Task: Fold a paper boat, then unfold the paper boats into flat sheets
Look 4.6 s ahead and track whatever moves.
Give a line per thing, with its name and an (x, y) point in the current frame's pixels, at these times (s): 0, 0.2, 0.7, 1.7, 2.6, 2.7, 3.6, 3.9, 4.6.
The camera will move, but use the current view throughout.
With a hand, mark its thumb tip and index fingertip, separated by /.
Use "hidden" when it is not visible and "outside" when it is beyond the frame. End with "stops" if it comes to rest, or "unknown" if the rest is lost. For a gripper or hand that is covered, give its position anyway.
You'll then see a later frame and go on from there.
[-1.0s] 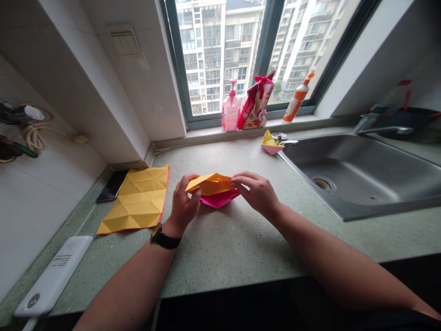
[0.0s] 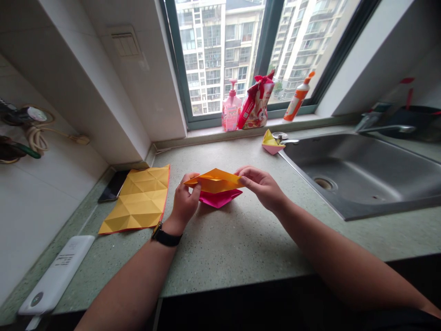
yellow paper boat / creased sheet: (216, 180) (217, 180) (214, 187) (204, 200) (208, 203) (208, 202) (208, 194) (207, 191) (198, 183)
left hand: (199, 182)/(200, 177) (200, 182)/(200, 177) (196, 183)/(199, 177) (194, 180)/(196, 183) (196, 183)/(199, 185) (196, 183)/(199, 186) (198, 181)/(200, 174) (198, 179)/(198, 173) (194, 176)/(193, 174)
right hand: (239, 178)/(239, 183) (242, 177)/(242, 181) (235, 190)/(234, 192) (210, 185)/(211, 187) (204, 178)/(204, 180) (204, 178)/(204, 179) (202, 175)/(204, 177) (201, 172)/(206, 175) (208, 161)/(210, 159)

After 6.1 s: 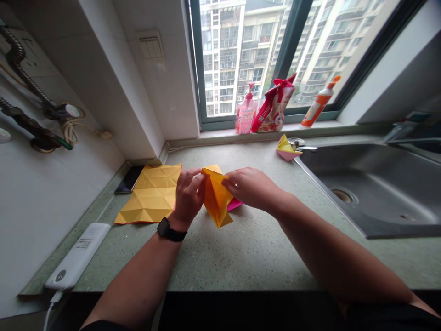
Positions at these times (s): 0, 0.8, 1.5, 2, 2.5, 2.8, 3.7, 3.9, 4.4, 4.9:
yellow paper boat / creased sheet: (216, 195) (233, 178) (225, 174) (227, 184) (222, 192) (215, 191) (217, 182) (221, 183) (217, 172) (212, 164)
left hand: (205, 181)/(209, 176) (198, 173)/(194, 173) (212, 179)/(207, 174) (209, 180)/(213, 175) (214, 185)/(216, 174) (202, 176)/(208, 173) (207, 176)/(202, 172) (212, 181)/(207, 176) (202, 173)/(203, 174) (197, 176)/(204, 170)
right hand: (225, 182)/(230, 193) (248, 162)/(244, 167) (241, 159)/(239, 166) (230, 162)/(226, 164) (215, 178)/(211, 173) (215, 178)/(214, 163) (226, 165)/(226, 166) (226, 157)/(227, 168) (233, 154)/(234, 150) (228, 165)/(223, 163)

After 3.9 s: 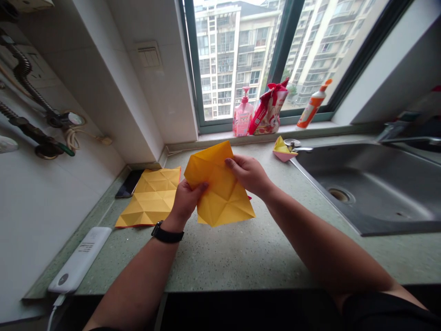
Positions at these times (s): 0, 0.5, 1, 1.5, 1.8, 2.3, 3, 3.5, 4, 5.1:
yellow paper boat / creased sheet: (218, 185) (214, 175) (209, 167) (240, 168) (253, 185) (250, 196) (246, 200) (255, 189) (259, 181) (257, 194)
left hand: (209, 183)/(205, 178) (200, 176)/(201, 177) (194, 179)/(202, 173) (200, 178)/(197, 168) (213, 191)/(208, 168) (212, 192)/(207, 167) (209, 190)/(207, 170) (216, 193)/(210, 171) (220, 192)/(219, 194) (205, 182)/(203, 185)
right hand: (222, 160)/(224, 170) (228, 157)/(230, 153) (225, 168)/(220, 166) (272, 144)/(271, 144) (286, 160)/(281, 160) (286, 181)/(283, 178) (282, 188)/(278, 185) (295, 181)/(292, 179) (303, 177)/(298, 177) (309, 175)/(291, 176)

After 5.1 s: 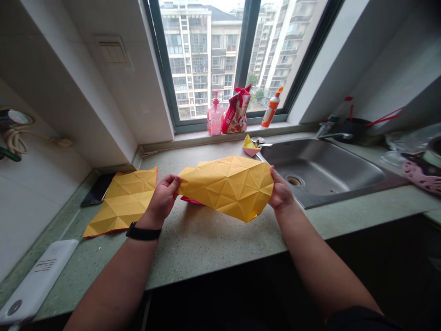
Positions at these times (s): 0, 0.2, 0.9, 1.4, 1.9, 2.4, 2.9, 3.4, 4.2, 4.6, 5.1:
yellow paper boat / creased sheet: (228, 185) (225, 184) (211, 180) (210, 180) (207, 189) (180, 204) (201, 197) (205, 183) (110, 169) (124, 199) (131, 198)
left hand: (180, 178)/(179, 182) (180, 177)/(179, 181) (175, 174)/(172, 178) (170, 172)/(167, 177) (162, 168)/(171, 168) (165, 174)/(176, 177) (161, 170)/(171, 174) (183, 180)/(180, 172) (96, 171)/(91, 173) (108, 193)/(103, 191) (149, 193)/(143, 184)
right hand: (267, 165)/(255, 168) (266, 166)/(255, 167) (245, 197)/(239, 178) (247, 196)/(238, 181) (264, 198)/(246, 198) (221, 167)/(216, 165) (220, 171)/(221, 172) (226, 162)/(227, 164) (227, 162)/(226, 163) (224, 165)/(223, 165) (221, 168)/(220, 168)

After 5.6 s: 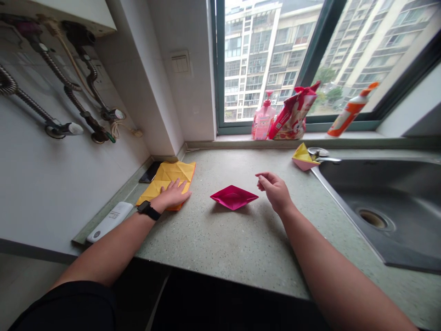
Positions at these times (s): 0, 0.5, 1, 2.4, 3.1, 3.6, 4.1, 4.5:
left hand: (189, 191)/(185, 182) (188, 194)/(183, 182) (189, 179)/(186, 172) (189, 174)/(186, 167) (179, 165)/(179, 163) (178, 167)/(176, 166) (190, 168)/(188, 162) (194, 169)/(195, 166)
right hand: (257, 176)/(256, 177) (255, 178)/(253, 179) (255, 179)/(253, 180) (252, 181)/(248, 182) (255, 179)/(251, 180) (253, 180)/(250, 182) stops

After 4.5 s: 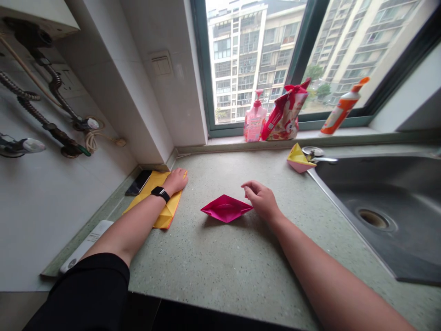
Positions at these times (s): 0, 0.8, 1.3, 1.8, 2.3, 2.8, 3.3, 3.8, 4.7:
magenta paper boat: (226, 209) (226, 209) (226, 209) (226, 209) (223, 208) (221, 209) (220, 209) (221, 210) (222, 222)
left hand: (185, 177)/(187, 173) (169, 205)/(168, 193) (170, 208)/(169, 199) (162, 231)/(165, 215) (170, 219)/(175, 207) (205, 202)/(209, 205) (205, 207)/(209, 208) (208, 207)/(208, 211) (211, 210)/(214, 213)
right hand: (245, 188)/(241, 190) (245, 188)/(242, 189) (239, 195)/(236, 193) (235, 200)/(232, 196) (236, 201)/(233, 199) (231, 206)/(231, 206) (227, 206)/(227, 208) (228, 204)/(228, 207) (224, 207)/(224, 206)

